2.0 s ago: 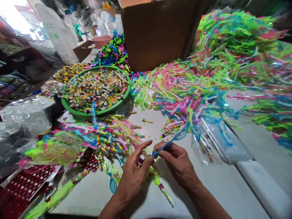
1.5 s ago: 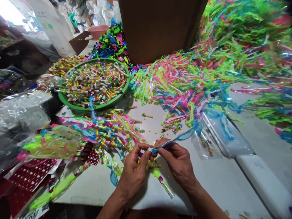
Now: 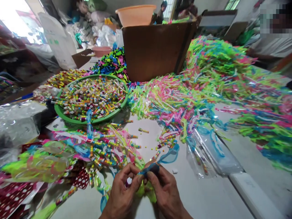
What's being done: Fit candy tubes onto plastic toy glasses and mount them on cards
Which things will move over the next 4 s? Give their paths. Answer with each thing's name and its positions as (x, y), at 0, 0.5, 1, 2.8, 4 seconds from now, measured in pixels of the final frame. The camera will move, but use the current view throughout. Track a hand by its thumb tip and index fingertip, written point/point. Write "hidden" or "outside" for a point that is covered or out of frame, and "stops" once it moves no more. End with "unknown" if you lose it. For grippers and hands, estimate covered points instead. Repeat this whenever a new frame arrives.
blue plastic toy glasses: (160, 161) (108, 122) (106, 129) stops
bunch of candy tubes: (129, 182) (136, 163) (141, 148) (149, 166) (142, 166)
right hand: (148, 172)/(145, 178) (113, 137)/(113, 136) (170, 133)/(165, 132) (157, 135)/(160, 135) (161, 163)/(158, 167)

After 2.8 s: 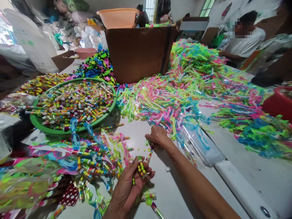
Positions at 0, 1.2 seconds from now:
bunch of candy tubes: (141, 169) (134, 171)
left hand: (140, 157)/(142, 159) (148, 169)/(145, 167)
right hand: (148, 136)/(151, 135) (152, 165)/(150, 169)

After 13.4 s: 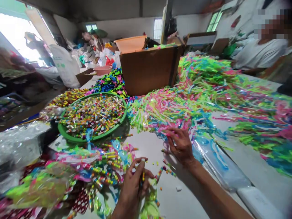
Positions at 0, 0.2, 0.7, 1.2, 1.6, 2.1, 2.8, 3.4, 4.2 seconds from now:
bunch of candy tubes: (141, 173) (134, 178) (134, 177) (133, 177) (134, 183) (137, 186) (139, 193) (137, 188) (140, 192)
pink plastic toy glasses: (171, 132) (166, 158) (170, 164) (176, 170) (181, 177) (179, 174) (193, 196) (192, 189) (188, 187)
right hand: (168, 138)/(164, 134) (172, 146)/(166, 150) unknown

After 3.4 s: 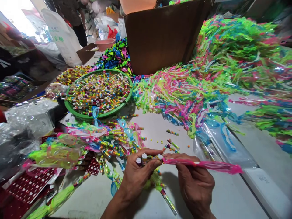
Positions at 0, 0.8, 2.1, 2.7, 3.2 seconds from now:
bunch of candy tubes: (143, 159) (145, 162) (141, 175) (146, 182) (137, 183)
pink plastic toy glasses: (201, 164) (196, 162) (186, 166) (191, 172) (174, 161)
left hand: (163, 158)/(163, 153) (165, 164)/(163, 160) (154, 171)/(155, 168) (154, 176)/(158, 173) (145, 175)/(149, 169)
right hand: (176, 162)/(174, 161) (172, 161)/(170, 160) (160, 167)/(157, 168) (159, 172)/(154, 171) (150, 170)/(145, 171)

